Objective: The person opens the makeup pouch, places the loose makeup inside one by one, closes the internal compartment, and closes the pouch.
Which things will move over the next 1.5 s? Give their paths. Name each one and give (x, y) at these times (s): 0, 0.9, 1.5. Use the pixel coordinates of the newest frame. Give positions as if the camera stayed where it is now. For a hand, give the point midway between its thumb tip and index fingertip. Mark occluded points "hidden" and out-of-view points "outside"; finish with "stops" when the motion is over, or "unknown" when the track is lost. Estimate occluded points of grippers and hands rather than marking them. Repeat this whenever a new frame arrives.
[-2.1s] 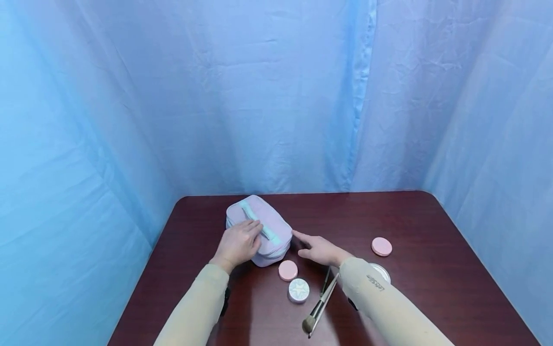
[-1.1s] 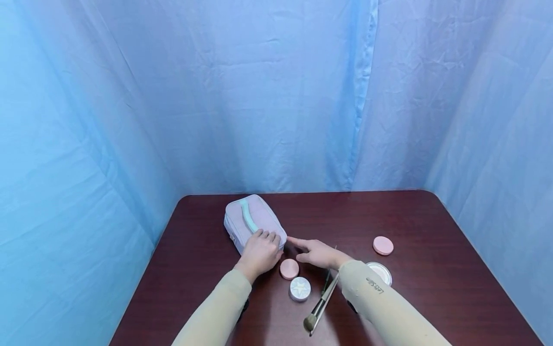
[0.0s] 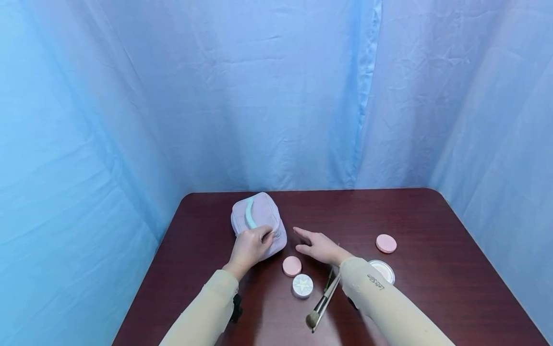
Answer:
lavender makeup pouch with mint handle: (258, 225) (267, 229) (271, 231)
left hand: (273, 233) (280, 236) (288, 244)

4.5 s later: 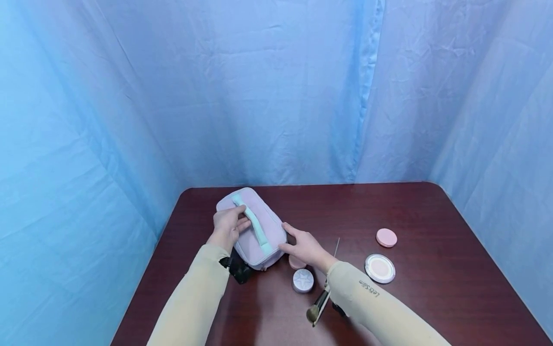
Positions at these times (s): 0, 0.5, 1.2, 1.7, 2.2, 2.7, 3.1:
lavender makeup pouch with mint handle: (252, 229) (247, 218) (251, 218) (251, 219) (251, 219) (252, 229) (252, 229)
left hand: (245, 206) (235, 202) (240, 203) (240, 203) (240, 201) (249, 207) (264, 220)

